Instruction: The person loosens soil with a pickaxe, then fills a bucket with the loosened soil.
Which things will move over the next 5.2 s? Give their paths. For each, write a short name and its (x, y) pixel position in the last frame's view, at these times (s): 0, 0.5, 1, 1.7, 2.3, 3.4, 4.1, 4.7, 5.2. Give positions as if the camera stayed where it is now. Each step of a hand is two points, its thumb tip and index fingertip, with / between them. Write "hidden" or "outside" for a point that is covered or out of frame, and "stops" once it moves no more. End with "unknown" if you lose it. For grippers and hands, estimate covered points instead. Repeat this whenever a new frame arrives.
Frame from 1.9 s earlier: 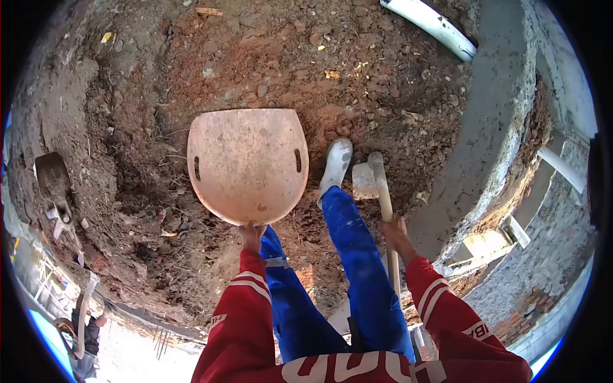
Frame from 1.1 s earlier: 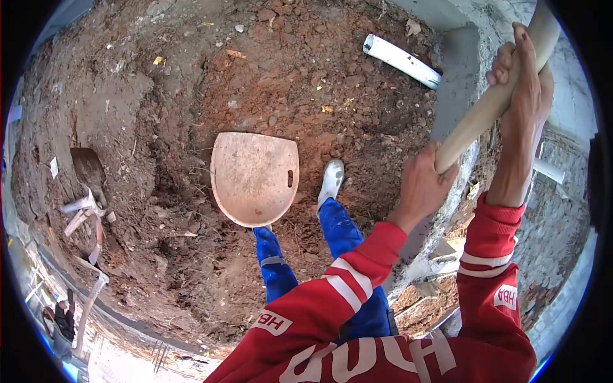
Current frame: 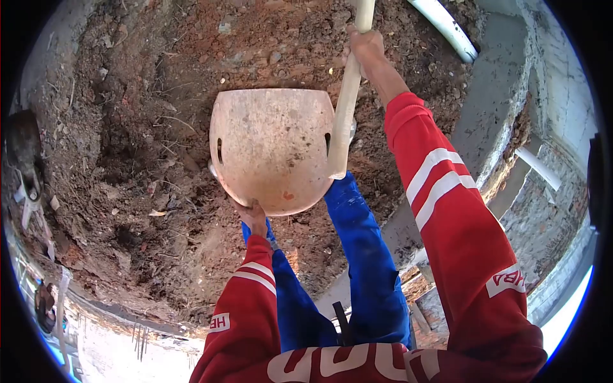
hoe with pale wooden handle: (361, 36) (361, 37) (338, 161) (241, 21) (351, 263) (277, 170) hidden (274, 157) hidden
left hand: (250, 198)/(233, 191) (310, 159)/(292, 150) (275, 265)/(268, 257) (260, 126)/(238, 125) (226, 298)/(214, 281) (270, 285)/(261, 282) outside (267, 267)/(261, 261) unknown
right hand: (345, 26)/(344, 34) (347, 26)/(344, 34) (300, 186)/(309, 181) (223, 57)/(244, 51) (200, 326)/(222, 318) (254, 219)/(259, 221) unknown

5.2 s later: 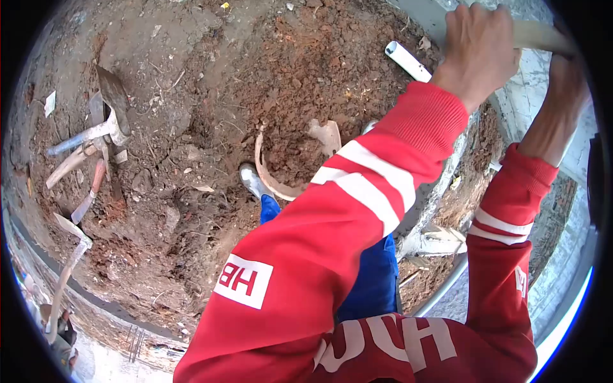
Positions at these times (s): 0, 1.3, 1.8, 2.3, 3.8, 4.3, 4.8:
hoe with pale wooden handle: (546, 36) (442, 107) (282, 108) (329, 172) (448, 30) (301, 95) (339, 168)
left hand: (510, 44)/(497, 25) (347, 160)/(342, 146) (301, 171)/(295, 175) (338, 244)/(332, 244) (377, 91)/(366, 89) (312, 160)/(307, 162) (339, 241)/(332, 240)

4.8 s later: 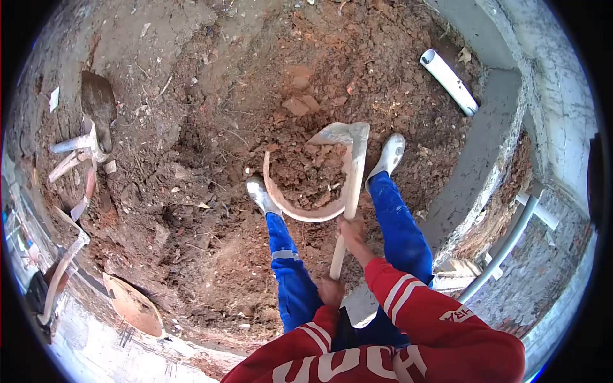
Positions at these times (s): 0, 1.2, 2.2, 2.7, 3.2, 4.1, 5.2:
hoe with pale wooden handle: (352, 196) (332, 190) (383, 130) (419, 187) (378, 132) hidden (482, 134)
left hand: (341, 277)/(334, 274) (337, 272)/(328, 269) (353, 207)/(346, 206) (328, 245)/(320, 235) (371, 204)/(369, 199) unknown
right hand: (338, 217)/(341, 219) (322, 215)/(326, 211) (370, 134)/(373, 141) (377, 206)/(382, 200) (368, 140)/(372, 139) unknown

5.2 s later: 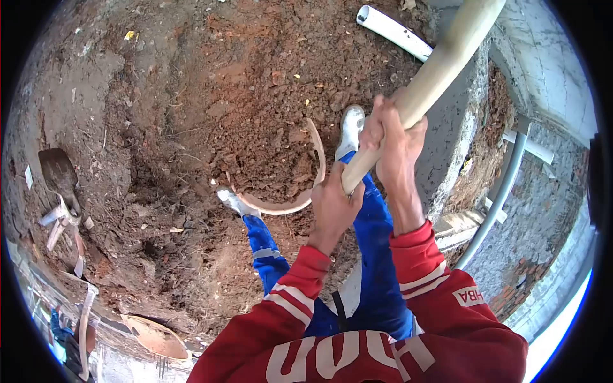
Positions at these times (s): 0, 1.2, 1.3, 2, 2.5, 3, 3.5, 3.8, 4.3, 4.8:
hoe with pale wooden handle: (426, 84) (439, 75) (422, 2) (290, 100) (289, 112) (357, 70) (258, 110) (260, 122) (297, 217) (324, 46)
left hand: (359, 182)/(347, 170) (327, 150)/(314, 141) (336, 79)/(321, 71) (309, 187)/(301, 189) (310, 201)/(303, 201) (323, 170)/(312, 161) (288, 174)/(286, 177) (298, 185)/(295, 184) (274, 297)/(271, 293) (319, 133)/(316, 133)
right hand: (380, 100)/(384, 103) (374, 81)/(370, 80) outside (281, 114)/(283, 121) (279, 131)/(280, 137) (308, 85)/(309, 96) (245, 106)/(260, 97) (252, 118)/(263, 106) (284, 235)/(293, 227) (306, 43)/(327, 36)

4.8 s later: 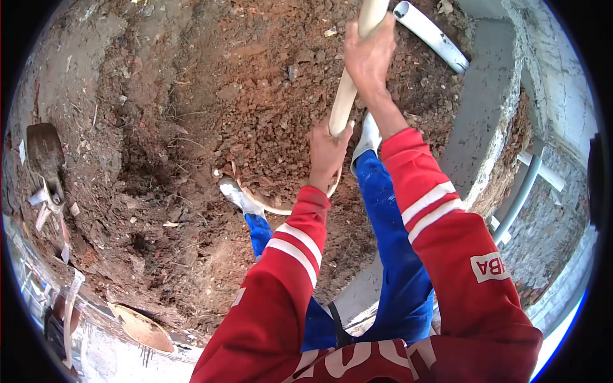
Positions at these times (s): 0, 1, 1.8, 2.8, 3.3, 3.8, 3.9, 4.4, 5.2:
pale pink plastic scoop basket: (284, 172) (284, 172) (284, 172) (288, 166) (290, 168) (283, 213) (269, 242) (134, 333) (115, 310)
hoe with pale wooden handle: (365, 34) (345, 155) (321, 215) (379, 95) stops
left hand: (348, 132)/(343, 131) (261, 257)/(255, 235) (300, 305)/(292, 301) (229, 160)/(225, 171) (236, 162)/(238, 165) (241, 233)/(240, 236) (234, 262)/(233, 260) (114, 341)/(118, 335) (132, 332)/(125, 330)
right hand: (352, 24)/(377, 20) (295, 192)/(309, 184) (300, 243)/(305, 242) (339, 139)/(340, 143) (329, 141)/(331, 151) (323, 206)/(324, 207) (309, 239)/(312, 237) (153, 351)/(164, 348) (77, 311)/(62, 304)

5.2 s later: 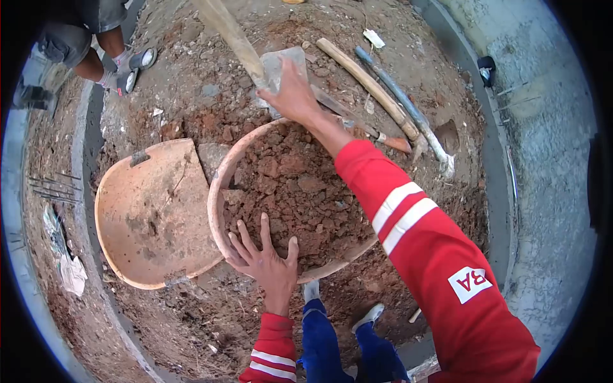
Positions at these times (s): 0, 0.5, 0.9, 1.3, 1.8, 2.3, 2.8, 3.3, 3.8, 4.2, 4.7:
hoe with pale wooden handle: (416, 315) (416, 315) (416, 315) (416, 315) (416, 315) (416, 315) (416, 315) (416, 315) (416, 315) (416, 315) (437, 282)
hoe with curved handle and whitish blade: (235, 40) (339, 39) (350, 60) (337, 74) (353, 90) stops
orange scoop basket with patched handles: (156, 214) (156, 214) (156, 214) (156, 214) (138, 248) outside (449, 319) (451, 341) (449, 347) (446, 324) (418, 286)
left hand: (294, 239)/(265, 217) (291, 231)/(262, 210) (290, 230)/(261, 210) (167, 259)/(130, 260) (118, 314)/(119, 315) outside (459, 373)/(451, 372) (350, 363)/(337, 365) (353, 355)/(343, 348) (451, 338)/(445, 327) (448, 309)/(437, 301)
right hand: (261, 88)/(284, 56) (322, 39)/(333, 14) (384, 85)/(380, 68) (384, 104)/(382, 87) (452, 305)/(453, 301) (454, 356)/(452, 351) (474, 348)/(464, 346) (449, 367)/(447, 363) (453, 377)/(450, 375) (480, 359)/(473, 356) (441, 310)/(442, 310)

